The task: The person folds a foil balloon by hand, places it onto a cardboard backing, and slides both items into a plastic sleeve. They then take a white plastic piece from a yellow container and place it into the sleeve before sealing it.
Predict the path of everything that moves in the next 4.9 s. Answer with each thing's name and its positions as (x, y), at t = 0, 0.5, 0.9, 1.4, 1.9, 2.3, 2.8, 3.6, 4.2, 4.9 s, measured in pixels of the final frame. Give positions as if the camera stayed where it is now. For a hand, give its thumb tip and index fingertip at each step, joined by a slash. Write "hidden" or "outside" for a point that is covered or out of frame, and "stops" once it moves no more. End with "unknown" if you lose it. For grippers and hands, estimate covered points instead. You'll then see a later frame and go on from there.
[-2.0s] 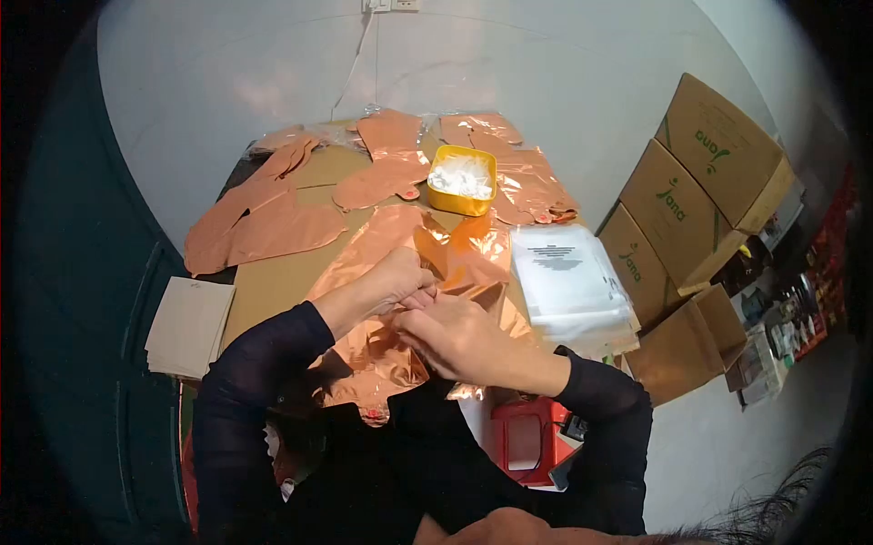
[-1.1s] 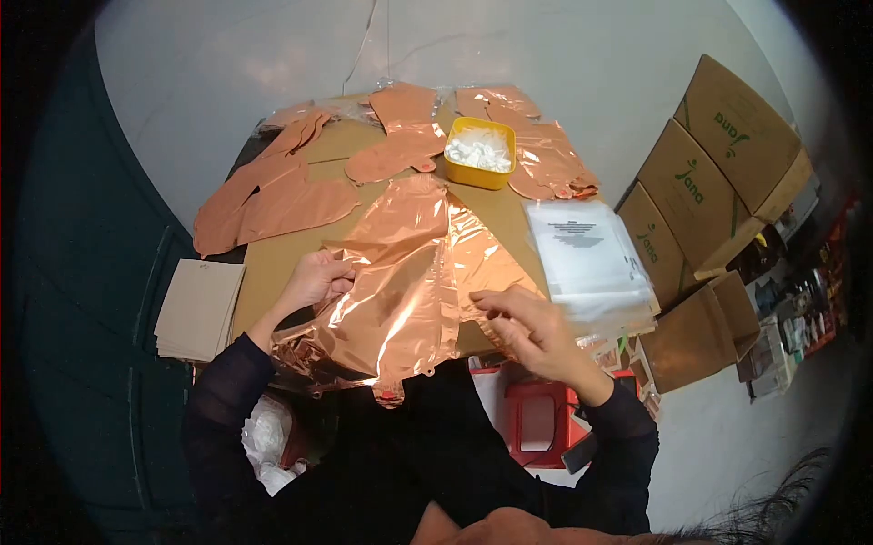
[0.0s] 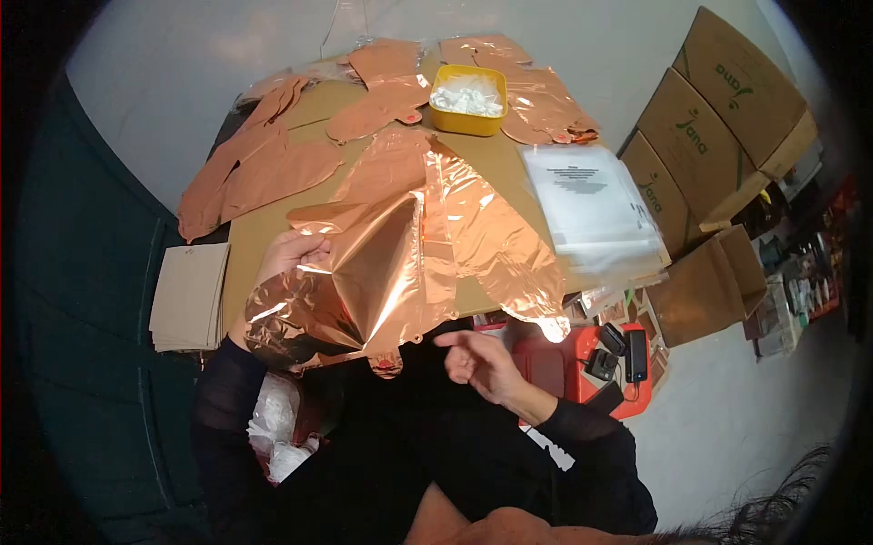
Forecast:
large copper foil balloon: (402, 252) (414, 257) (417, 257) (425, 256) (428, 258) (431, 260) (433, 260) (430, 261) (425, 250) (393, 272)
left hand: (317, 230)/(324, 240) (331, 240)/(340, 243) (336, 244)/(348, 247) (344, 238)/(353, 250) (348, 242)/(355, 249) (351, 241)/(357, 248) (358, 237)/(365, 248) (359, 239)/(363, 254) (360, 237)/(366, 245) (280, 378)/(286, 373)
right hand: (471, 334)/(439, 339) (556, 316)/(520, 324) (560, 319)/(531, 324) (564, 323)/(536, 330) (563, 326)/(536, 334) (565, 331)/(533, 342) (566, 335)/(534, 344) (497, 359)/(487, 349) (399, 287)/(406, 236) (389, 321)/(397, 248)

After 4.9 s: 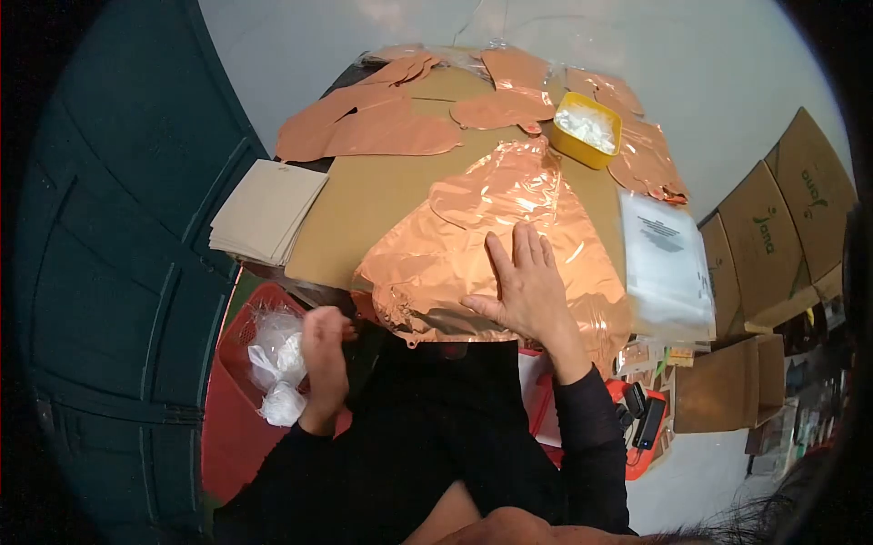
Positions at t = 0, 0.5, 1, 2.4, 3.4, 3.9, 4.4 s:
large copper foil balloon: (477, 259) (483, 264) (482, 259) (516, 242) stops
small copper foil balloon piece: (499, 110) (499, 110) (499, 110) (496, 94) (479, 180) (514, 188) (493, 178)
left hand: (334, 315)/(341, 314) (384, 314)/(390, 307) (387, 323)/(379, 349) (503, 110)/(506, 101) (496, 141)/(486, 144) (499, 251)/(514, 213) (496, 274)/(515, 219)

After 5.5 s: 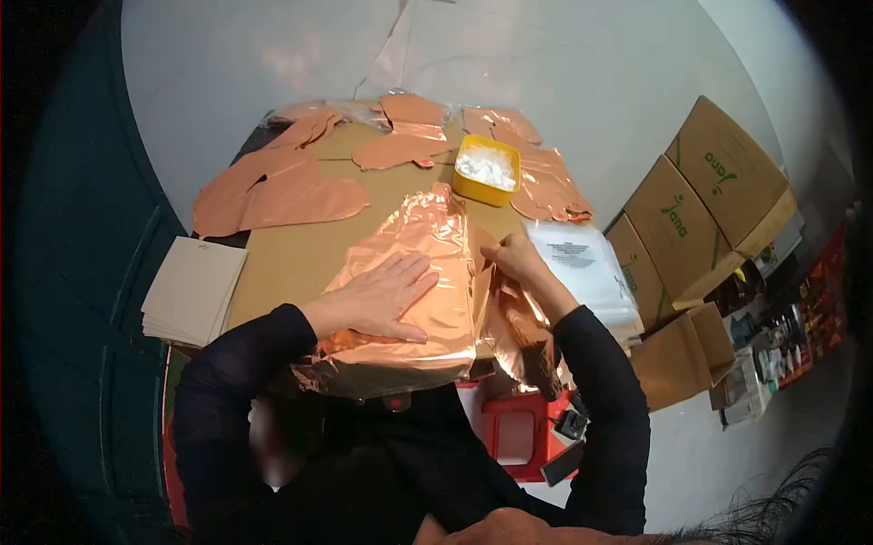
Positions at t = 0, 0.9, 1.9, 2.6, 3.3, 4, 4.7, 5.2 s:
large copper foil balloon: (436, 300) (421, 290) (426, 271) (415, 284) (390, 290) (387, 283) (411, 277) (417, 275)
left hand: (420, 338)/(430, 273) (419, 328)/(424, 265) (411, 312)/(419, 249) (379, 280)/(380, 233) (271, 373)/(296, 382) (320, 360)/(316, 368) (321, 358)/(318, 353) (335, 346)/(344, 325)
right hand: (481, 247)/(495, 258) (443, 213)/(451, 210) (495, 182)/(501, 183) (461, 240)/(466, 219) (391, 334)/(401, 287) (384, 340)/(396, 290) (383, 346)/(391, 295) (385, 350)/(385, 298)

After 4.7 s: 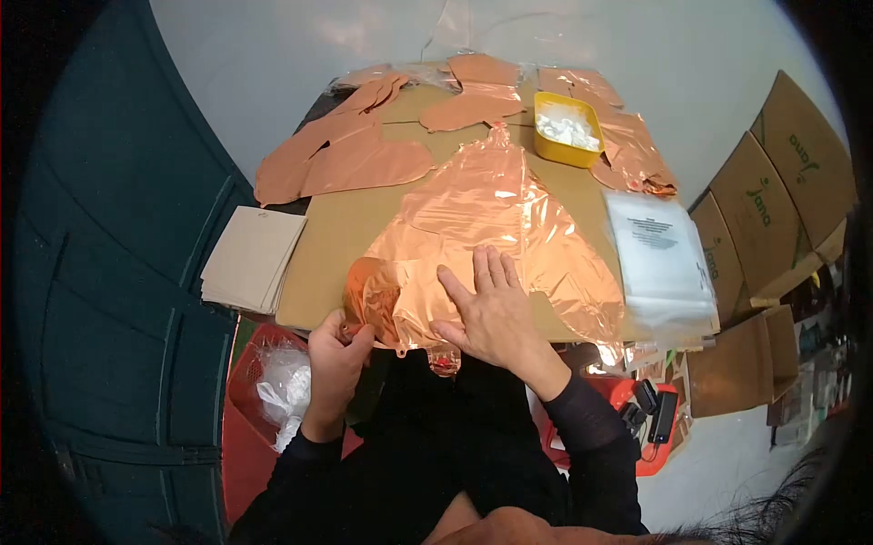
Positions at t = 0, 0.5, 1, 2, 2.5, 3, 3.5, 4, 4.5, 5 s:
large copper foil balloon: (477, 245) (483, 244) (482, 240) (486, 240) (492, 242) (493, 242) (485, 246) (488, 243) (487, 242) (494, 237)
left hand: (369, 328)/(368, 323) (381, 318)/(394, 296) (402, 293)/(417, 278) (440, 322)/(442, 309) (441, 330)/(439, 313) (378, 252)/(367, 248) (378, 240)/(370, 244) (395, 221)/(382, 227) (417, 211)/(399, 216) (424, 236)/(421, 229)
right hand: (437, 320)/(449, 266) (438, 324)/(443, 269) (438, 324)/(457, 265) (480, 314)/(499, 258) (459, 288)/(474, 239) (458, 293)/(478, 245) unknown

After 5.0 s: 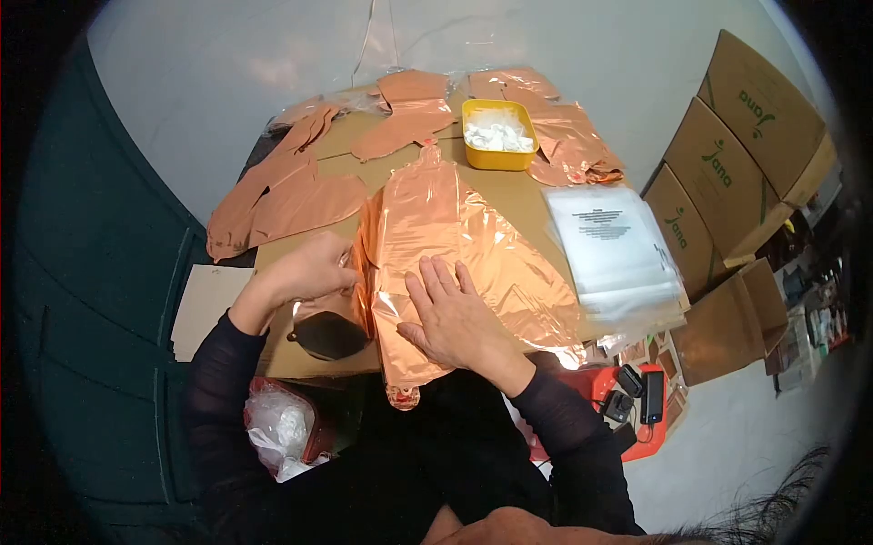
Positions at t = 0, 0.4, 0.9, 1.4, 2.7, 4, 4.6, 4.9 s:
large copper foil balloon: (436, 259) (438, 259) (450, 257) (446, 257) hidden hidden (431, 280) (431, 277)
left hand: (358, 275)/(356, 267) (361, 272)/(328, 273) (374, 242)/(375, 258) (397, 257)/(390, 217) unknown
right hand: (404, 324)/(416, 275) (404, 323)/(417, 275) (420, 332)/(419, 293) (438, 336)/(428, 298) (472, 405)/(462, 393) (497, 286)/(495, 263) (441, 236)/(448, 199) (468, 220)/(472, 191)

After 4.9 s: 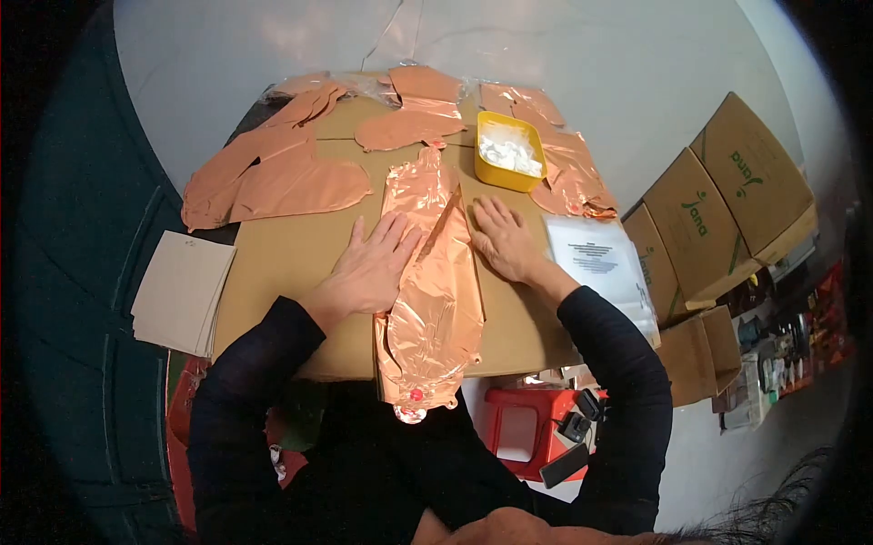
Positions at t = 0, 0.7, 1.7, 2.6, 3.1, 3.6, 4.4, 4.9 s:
large copper foil balloon: (428, 286) (425, 284) (423, 289) (429, 280) (427, 285) (427, 320) (434, 266) (429, 270)
left hand: (394, 277)/(413, 228) (394, 275)/(414, 228) (366, 308)/(403, 297) (385, 318)/(402, 296) (385, 330)/(394, 308) (384, 369)/(389, 350) (394, 296)/(381, 306) (392, 299)/(382, 312)
right hand: (472, 234)/(477, 204) (445, 325)/(447, 271) (450, 332)/(442, 279) (453, 355)/(440, 333) (513, 322)/(513, 291) (472, 370)/(460, 352) (466, 313)/(474, 301) (466, 321)/(500, 277)

